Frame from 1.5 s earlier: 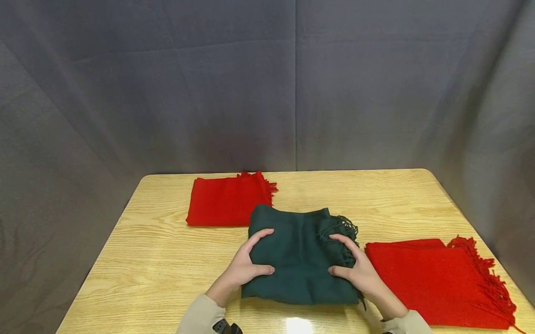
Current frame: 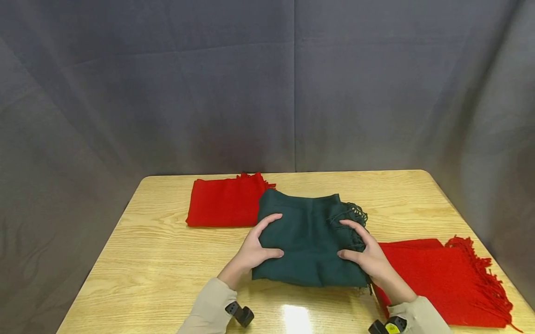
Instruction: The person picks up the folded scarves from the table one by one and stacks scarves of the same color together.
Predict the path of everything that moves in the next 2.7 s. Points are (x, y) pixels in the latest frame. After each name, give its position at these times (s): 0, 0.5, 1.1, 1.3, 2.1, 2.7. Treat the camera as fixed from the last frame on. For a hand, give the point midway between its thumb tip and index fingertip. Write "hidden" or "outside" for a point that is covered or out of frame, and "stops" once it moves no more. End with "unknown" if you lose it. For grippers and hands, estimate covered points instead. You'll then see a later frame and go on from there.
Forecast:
folded dark green fringed scarf: (310, 239) (311, 234) (313, 225) (314, 223) (319, 207) (318, 198)
left hand: (284, 229) (284, 225) (286, 215) (287, 213) (291, 198) (292, 190)
right hand: (335, 233) (336, 227) (338, 218) (338, 216) (340, 200) (341, 191)

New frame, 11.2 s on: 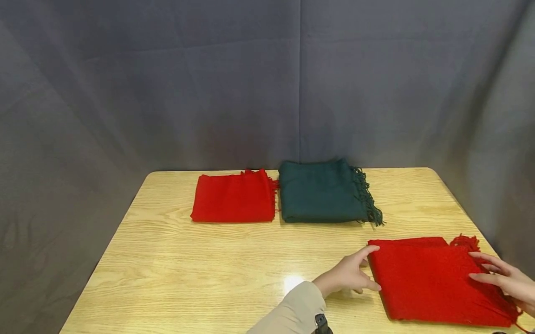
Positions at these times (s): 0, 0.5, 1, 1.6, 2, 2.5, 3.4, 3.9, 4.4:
folded red fringed scarf: (437, 281) (435, 281) (430, 282) (428, 284) (428, 285) (428, 284) (426, 281) (421, 278) (417, 276)

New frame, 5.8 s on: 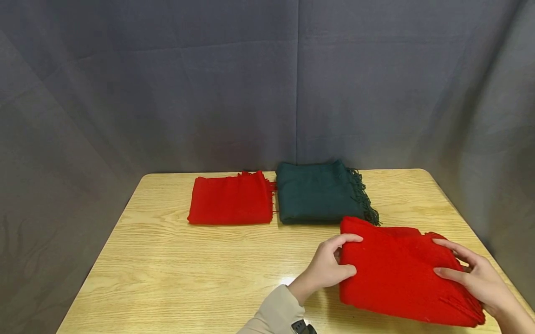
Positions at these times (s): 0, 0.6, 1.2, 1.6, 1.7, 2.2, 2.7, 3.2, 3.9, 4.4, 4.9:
folded red fringed scarf: (404, 273) (400, 273) (392, 275) (384, 273) (382, 273) (377, 273) (370, 271) (359, 271) (346, 274) (334, 276) (323, 277)
left hand: (354, 248) (350, 247) (343, 247) (336, 246) (334, 246) (328, 246) (322, 245) (314, 246) (300, 251) (288, 253) (278, 255)
right hand: (421, 246) (419, 246) (414, 249) (409, 248) (407, 247) (401, 246) (394, 245) (385, 246) (372, 248) (361, 251) (351, 253)

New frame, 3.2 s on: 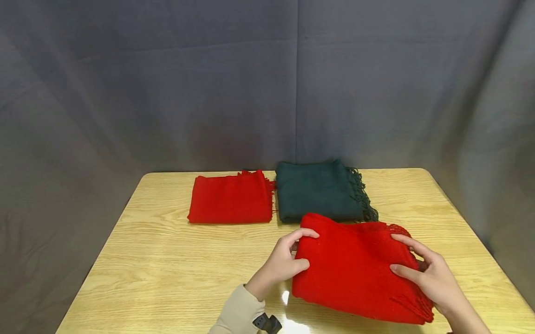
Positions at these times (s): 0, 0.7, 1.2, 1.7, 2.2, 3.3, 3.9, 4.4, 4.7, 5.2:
folded red fringed scarf: (358, 269) (345, 272) (333, 274) (322, 276) (311, 277) (297, 282) stops
left hand: (313, 245) (299, 249) (287, 251) (278, 253) (269, 259) (261, 263) (257, 268) (255, 268) (247, 259) (231, 244)
right hand: (384, 245) (371, 247) (360, 250) (350, 252) (339, 254) (322, 258) (326, 260) (332, 262) (333, 254) (324, 241)

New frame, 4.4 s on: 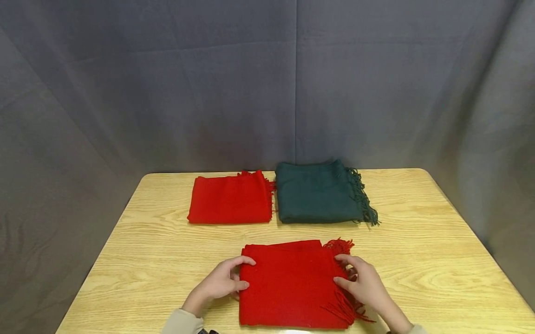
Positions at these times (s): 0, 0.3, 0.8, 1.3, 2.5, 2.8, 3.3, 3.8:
left hand: (255, 268) (246, 259) (230, 244) (224, 231) (204, 199) (203, 195) (204, 194) unknown
right hand: (331, 262) (333, 254) (324, 241) (314, 228) (283, 200) (276, 193) (267, 189) unknown

